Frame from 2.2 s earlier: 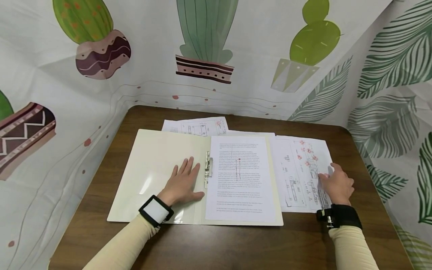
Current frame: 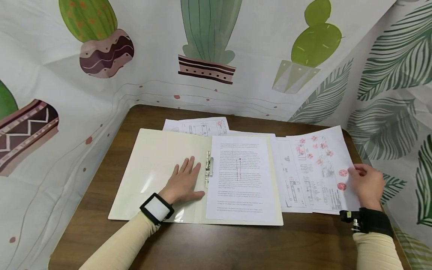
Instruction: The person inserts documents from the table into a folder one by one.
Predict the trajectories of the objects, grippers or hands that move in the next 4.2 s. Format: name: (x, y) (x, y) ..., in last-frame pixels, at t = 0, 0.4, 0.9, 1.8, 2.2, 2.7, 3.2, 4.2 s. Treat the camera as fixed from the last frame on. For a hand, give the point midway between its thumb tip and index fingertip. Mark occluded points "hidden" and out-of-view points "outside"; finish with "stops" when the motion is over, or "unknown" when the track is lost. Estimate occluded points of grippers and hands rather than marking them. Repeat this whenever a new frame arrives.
technical drawing sheet with red stamps: (322, 171) (330, 166) (345, 160) (362, 147) (355, 146) (331, 149) (306, 155) (271, 164)
right hand: (351, 168) (365, 163) (382, 159) (401, 153) (388, 154) (363, 154) (336, 157) (296, 163)

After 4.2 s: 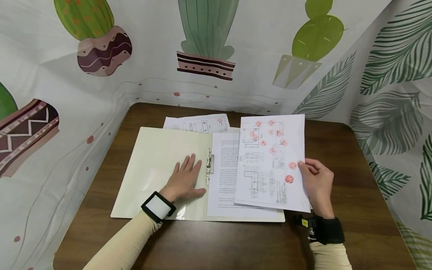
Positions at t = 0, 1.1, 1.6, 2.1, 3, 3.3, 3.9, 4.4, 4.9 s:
technical drawing sheet with red stamps: (272, 161) (253, 168) (245, 170) (242, 173) stops
right hand: (298, 160) (277, 164) (271, 166) (267, 168) (264, 170) (264, 171) (264, 172) stops

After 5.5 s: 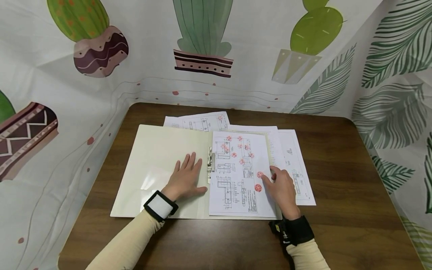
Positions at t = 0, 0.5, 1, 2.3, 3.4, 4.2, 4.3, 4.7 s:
right hand: (263, 172) (264, 172) (266, 171) (295, 154) (310, 151) (329, 153) stops

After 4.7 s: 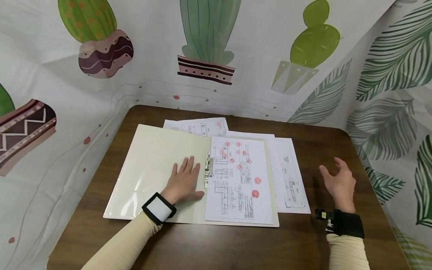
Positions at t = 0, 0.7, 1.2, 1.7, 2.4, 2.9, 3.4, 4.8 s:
right hand: (327, 162) (312, 162) (301, 163) (298, 163) (296, 162) (295, 161) (294, 161) (289, 164)

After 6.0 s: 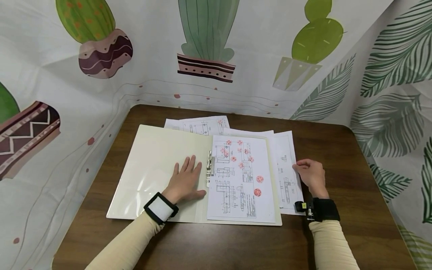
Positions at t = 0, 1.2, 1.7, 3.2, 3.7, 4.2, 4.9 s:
technical drawing sheet with black border: (289, 173) (307, 171) (315, 171) (353, 172) (370, 168) (370, 167) (349, 164)
right hand: (292, 164) (315, 160) (333, 161) (393, 170) (412, 167) (412, 166) (384, 165)

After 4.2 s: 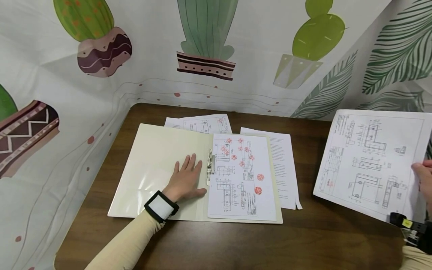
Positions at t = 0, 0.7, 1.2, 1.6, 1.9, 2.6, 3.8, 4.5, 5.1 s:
technical drawing sheet with black border: (371, 165) (350, 162) (323, 158) (302, 158) (289, 159) (266, 166) (246, 174) (242, 175) (241, 175)
right hand: (414, 164) (386, 163) (355, 158) (332, 154) (318, 154) (291, 158) (272, 164) (266, 165) (266, 166)

